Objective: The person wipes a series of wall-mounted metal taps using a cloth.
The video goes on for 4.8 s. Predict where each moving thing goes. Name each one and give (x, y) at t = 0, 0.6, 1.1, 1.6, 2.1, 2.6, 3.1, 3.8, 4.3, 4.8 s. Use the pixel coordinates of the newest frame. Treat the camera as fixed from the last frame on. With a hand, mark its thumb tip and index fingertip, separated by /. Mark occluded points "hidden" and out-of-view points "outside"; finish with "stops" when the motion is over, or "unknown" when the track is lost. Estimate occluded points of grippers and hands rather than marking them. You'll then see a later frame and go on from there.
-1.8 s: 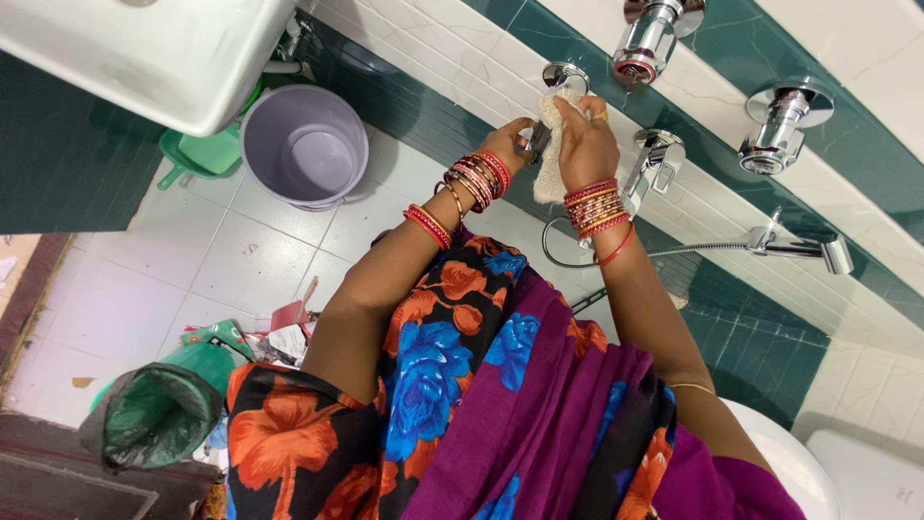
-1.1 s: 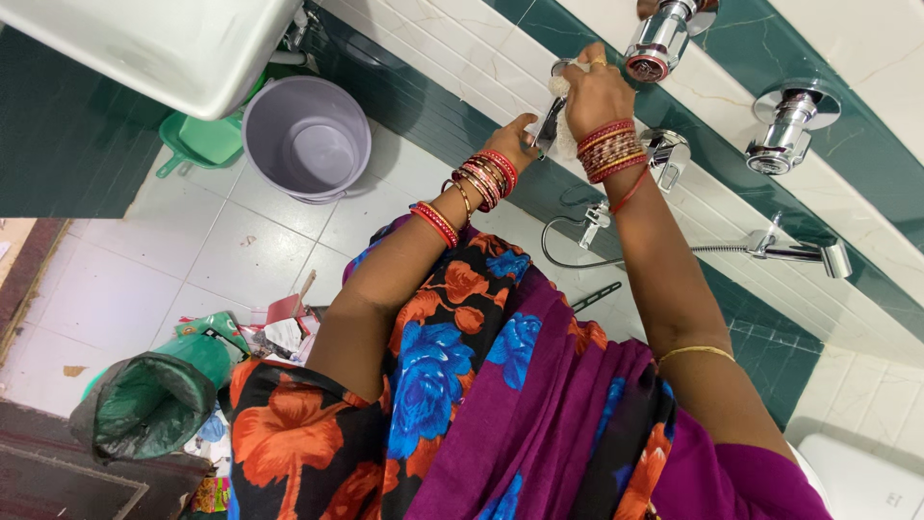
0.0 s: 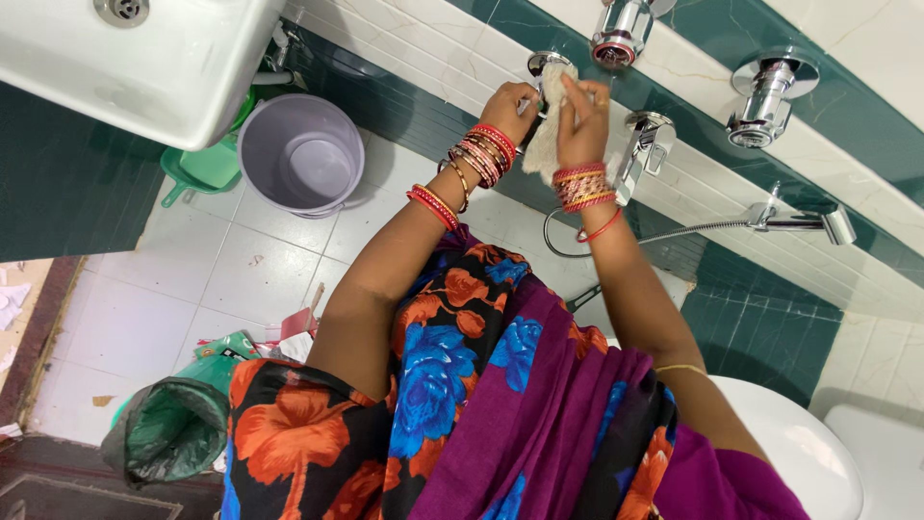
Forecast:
beige cloth: (547, 124) (537, 140) (511, 186) (511, 180) (514, 173) (497, 218) (629, 178) (600, 165) (581, 166) (617, 164)
left hand: (535, 105)/(534, 99) (532, 108)/(530, 103) (530, 112)/(526, 109) (530, 112)/(524, 111) (529, 115)/(523, 115) (474, 128)/(469, 125) (485, 122)/(480, 119) (485, 102)/(483, 74) (509, 158)/(515, 143) (563, 163)/(572, 150)
right hand: (568, 103)/(563, 80) (563, 105)/(556, 83) (531, 153)/(533, 137) (546, 136)/(544, 125) (546, 127)/(528, 131) (511, 204)/(512, 188) (654, 169)/(663, 152) (618, 149)/(612, 133) (608, 147)/(602, 131) (634, 147)/(641, 126)

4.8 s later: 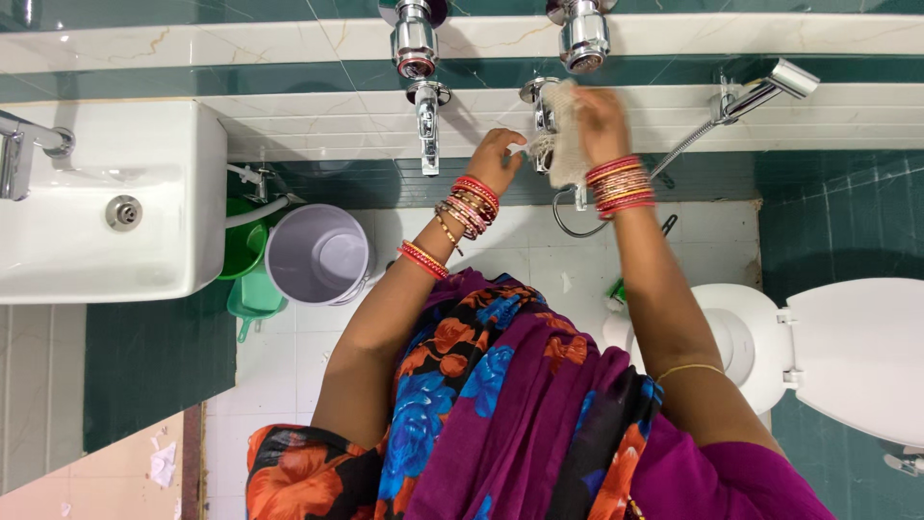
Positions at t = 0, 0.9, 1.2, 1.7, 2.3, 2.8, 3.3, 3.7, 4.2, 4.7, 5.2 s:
beige cloth: (564, 134) (543, 154) (582, 203) (540, 178) (529, 191) (524, 198) (523, 200) (521, 190) (533, 204) (546, 138) (544, 122)
left hand: (518, 155)/(521, 141) (517, 138)/(520, 112) (534, 117)/(534, 83) (538, 126)/(541, 84) (537, 122)/(539, 80) (534, 123)/(538, 81) (537, 124)/(538, 82) (537, 118)/(537, 76) (538, 121)/(530, 78) (541, 118)/(529, 77) (543, 120)/(518, 72)
right hand: (572, 112)/(569, 90) (553, 124)/(549, 109) (590, 166)/(587, 150) (549, 138)/(546, 129) (542, 162)/(543, 145) (539, 165)/(544, 149) (538, 161)/(541, 145) (539, 158)/(542, 141) (544, 170)/(543, 157) (549, 94)/(544, 78) (549, 82)/(546, 67)

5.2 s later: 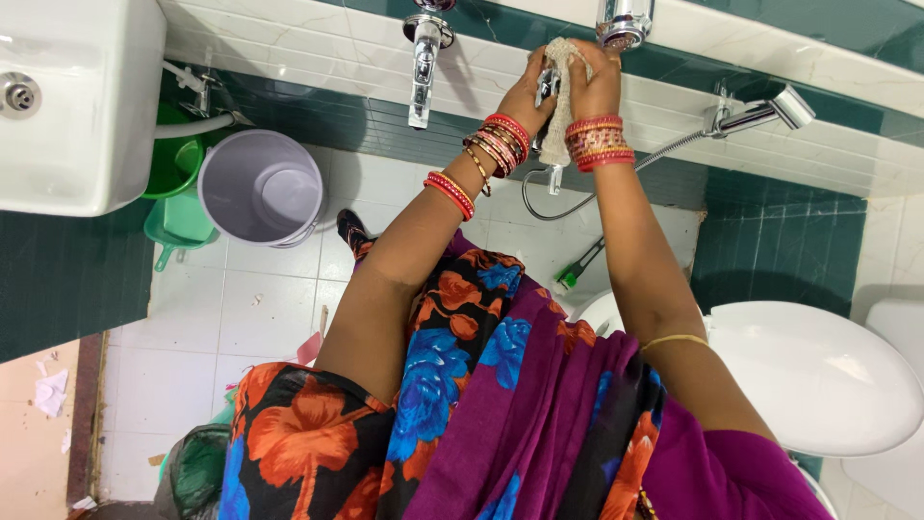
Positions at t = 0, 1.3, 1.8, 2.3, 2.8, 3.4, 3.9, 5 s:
beige cloth: (559, 101) (573, 171) (542, 173) (516, 147) (539, 108) (531, 80) (522, 100) (551, 116)
left hand: (554, 99)/(540, 41) (558, 159)/(554, 127) (533, 139)/(523, 134) (485, 124)/(512, 127) (546, 110)/(537, 99) (554, 101)/(542, 87) (555, 111)/(542, 93) (553, 105)/(542, 107)
right hand: (574, 59)/(573, 43) (607, 136)/(597, 118) (555, 154)/(549, 144) (543, 143)/(535, 134) (591, 101)/(594, 79) (576, 103)/(571, 75) stops

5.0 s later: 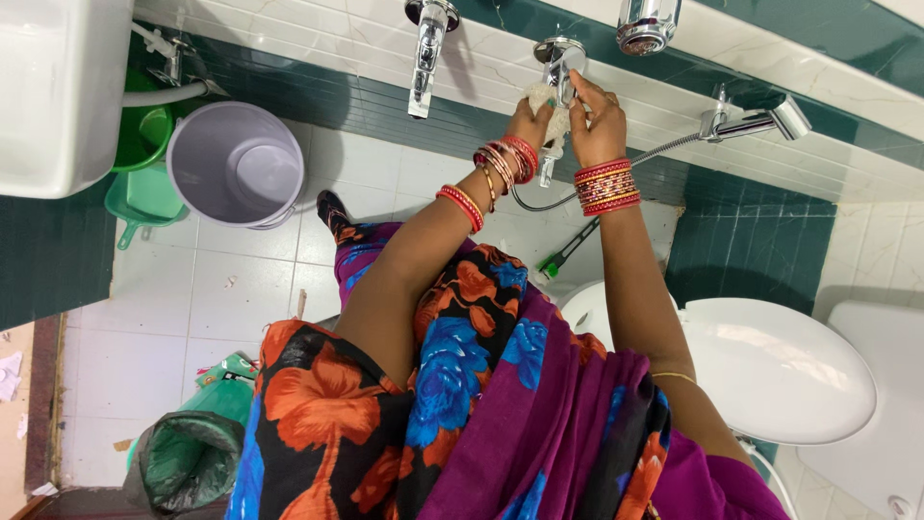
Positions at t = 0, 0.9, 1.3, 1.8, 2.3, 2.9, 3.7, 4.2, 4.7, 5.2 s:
beige cloth: (546, 113) (534, 155) (553, 177) (563, 150) (597, 99) (563, 97) (566, 87) (560, 98) (554, 119) (537, 168)
left hand: (549, 102)/(537, 102) (540, 137)/(524, 134) (540, 139)/(515, 134) (557, 144)/(555, 137) (544, 98)/(544, 88) (546, 94)/(540, 91) (543, 100)/(541, 93) (539, 104)/(541, 75) (539, 98)/(541, 46) (537, 92)/(550, 39)
right hand: (575, 102)/(571, 73) (570, 138)/(573, 137) (581, 175)/(577, 152) (574, 154)/(591, 127) (597, 92)/(608, 58) (570, 99)/(565, 67) (569, 90)/(567, 60) (565, 104)/(563, 72) (563, 104)/(562, 74) (543, 148)/(547, 123)

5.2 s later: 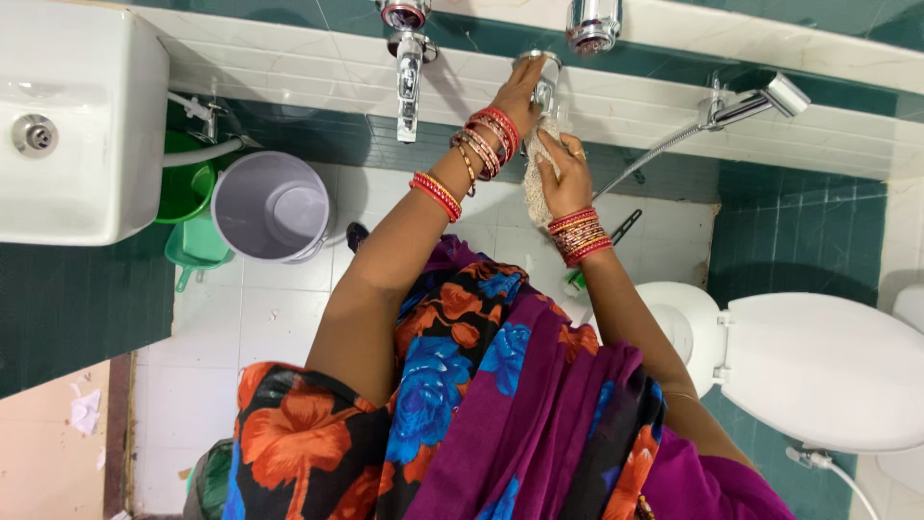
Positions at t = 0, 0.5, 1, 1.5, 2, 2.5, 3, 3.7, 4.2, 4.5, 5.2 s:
beige cloth: (539, 176) (533, 171) (522, 175) (528, 170) (522, 178) (527, 176) (549, 113) (544, 95) (533, 111) (541, 100) (599, 81)
left hand: (534, 103)/(540, 51) (536, 96)/(540, 45) (534, 91)/(541, 43) (537, 90)/(541, 42) (537, 90)/(541, 44) (537, 87)/(538, 40) (539, 96)/(533, 92) (534, 138)/(520, 106) (537, 143)/(528, 119) (543, 144)/(533, 125) (551, 142)/(541, 132)
right hand: (541, 157)/(543, 131) (539, 146)/(534, 129) (550, 130)/(552, 112) (540, 131)/(543, 116) (531, 141)/(544, 121) (532, 154)/(542, 130) (553, 99)/(547, 75) (548, 86)/(540, 61) (542, 98)/(533, 75) (545, 77)/(535, 55) (515, 114)/(524, 97)

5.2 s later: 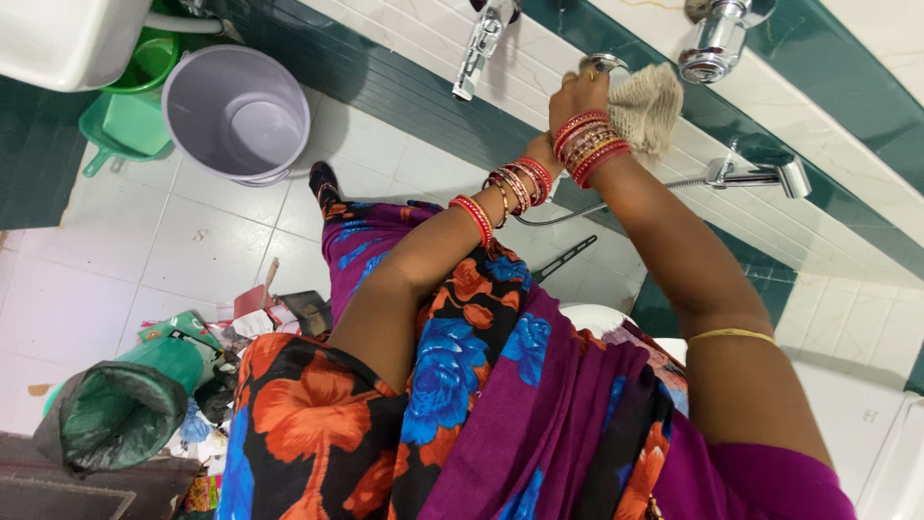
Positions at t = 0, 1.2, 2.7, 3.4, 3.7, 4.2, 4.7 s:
beige cloth: (645, 110) (598, 116) (588, 127) (605, 91) (581, 145) (579, 145) (602, 106)
left hand: (573, 152)/(565, 140) (556, 138)/(555, 135) (574, 96)/(568, 97) (575, 98)/(571, 101) stops
right hand: (560, 114)/(571, 101) (612, 91)/(615, 70) (602, 108)/(603, 89) (619, 75)/(619, 51) (604, 104)/(605, 84) (609, 102)/(612, 80) (617, 78)/(617, 50)

